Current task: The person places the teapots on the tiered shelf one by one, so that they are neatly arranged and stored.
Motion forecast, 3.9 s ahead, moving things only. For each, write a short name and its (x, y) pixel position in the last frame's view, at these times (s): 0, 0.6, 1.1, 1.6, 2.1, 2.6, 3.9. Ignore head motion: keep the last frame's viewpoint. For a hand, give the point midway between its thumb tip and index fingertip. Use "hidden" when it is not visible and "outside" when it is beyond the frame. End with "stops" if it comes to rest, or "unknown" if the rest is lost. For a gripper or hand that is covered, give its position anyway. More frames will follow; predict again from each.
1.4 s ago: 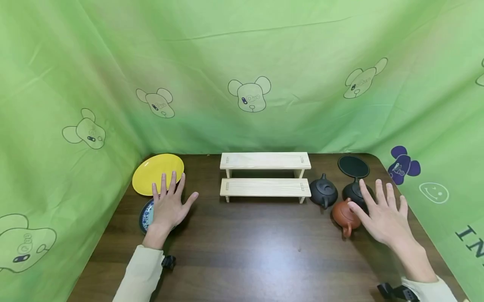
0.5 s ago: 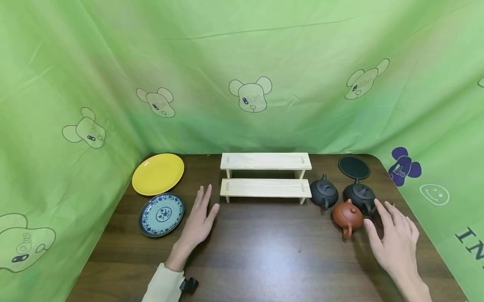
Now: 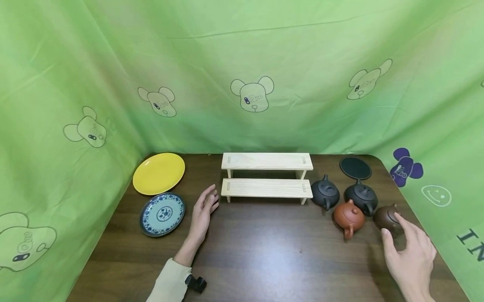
dark brown clay teapot: (388, 219) (388, 219) (388, 219) (388, 219) (391, 220) (391, 220) (394, 207)
left hand: (216, 191) (223, 190) (227, 191) stops
right hand: (398, 224) (405, 239) (402, 240) (403, 238) (401, 236) (401, 236) (404, 226)

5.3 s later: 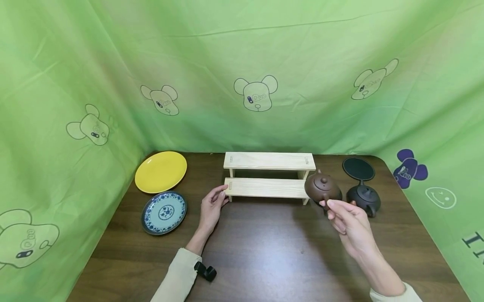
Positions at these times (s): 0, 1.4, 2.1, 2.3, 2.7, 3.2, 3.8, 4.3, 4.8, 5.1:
dark brown clay teapot: (322, 188) (285, 172) (273, 167) (272, 168) (266, 166) (263, 163) (255, 159) (249, 157) stops
right hand: (331, 205) (292, 188) (279, 181) (277, 181) (272, 179) (266, 176) (257, 169) (249, 166) stops

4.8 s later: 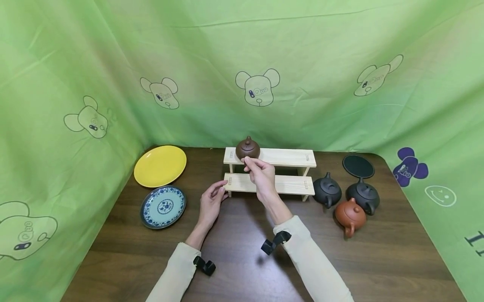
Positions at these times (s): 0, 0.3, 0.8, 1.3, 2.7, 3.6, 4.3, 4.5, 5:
right hand: (246, 159) (249, 160) (259, 165) (274, 177) (344, 200) (379, 201) (384, 211) (381, 212) (376, 211)

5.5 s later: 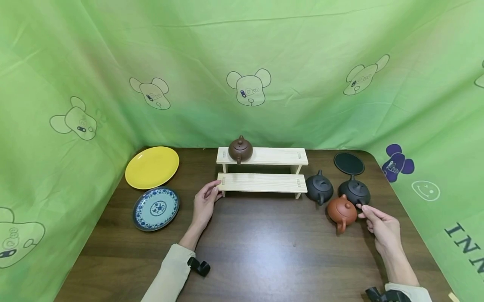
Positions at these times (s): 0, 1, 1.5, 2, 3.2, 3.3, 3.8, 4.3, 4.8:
black clay teapot: (354, 192) (369, 189) (366, 186) (359, 183) (325, 166) (322, 165) (306, 161) (297, 156) (290, 153)
right hand: (366, 207) (378, 202) (376, 202) (371, 201) (333, 182) (329, 181) (314, 175) (305, 168) (295, 163)

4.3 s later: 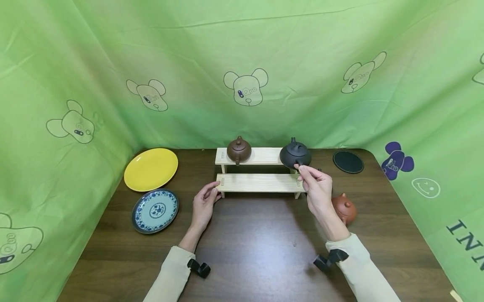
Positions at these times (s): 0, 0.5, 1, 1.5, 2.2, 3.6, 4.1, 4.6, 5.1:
black clay teapot: (296, 155) (288, 152) stops
right hand: (303, 168) (293, 163) (292, 162) (292, 161) (301, 169) (341, 214) (353, 230) (342, 230) (342, 226)

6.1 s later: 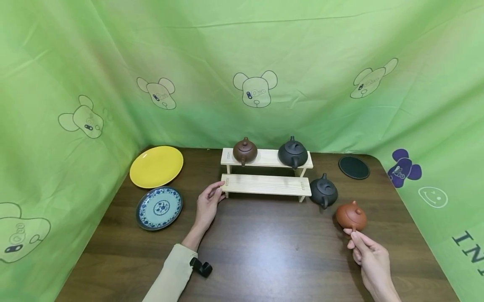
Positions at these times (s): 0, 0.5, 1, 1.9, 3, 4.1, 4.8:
red-orange clay teapot: (351, 216) (360, 214) (346, 210) (312, 202) (278, 191) (259, 183) (252, 180)
right hand: (354, 234) (361, 232) (346, 231) (315, 224) (281, 210) (259, 200) (251, 196)

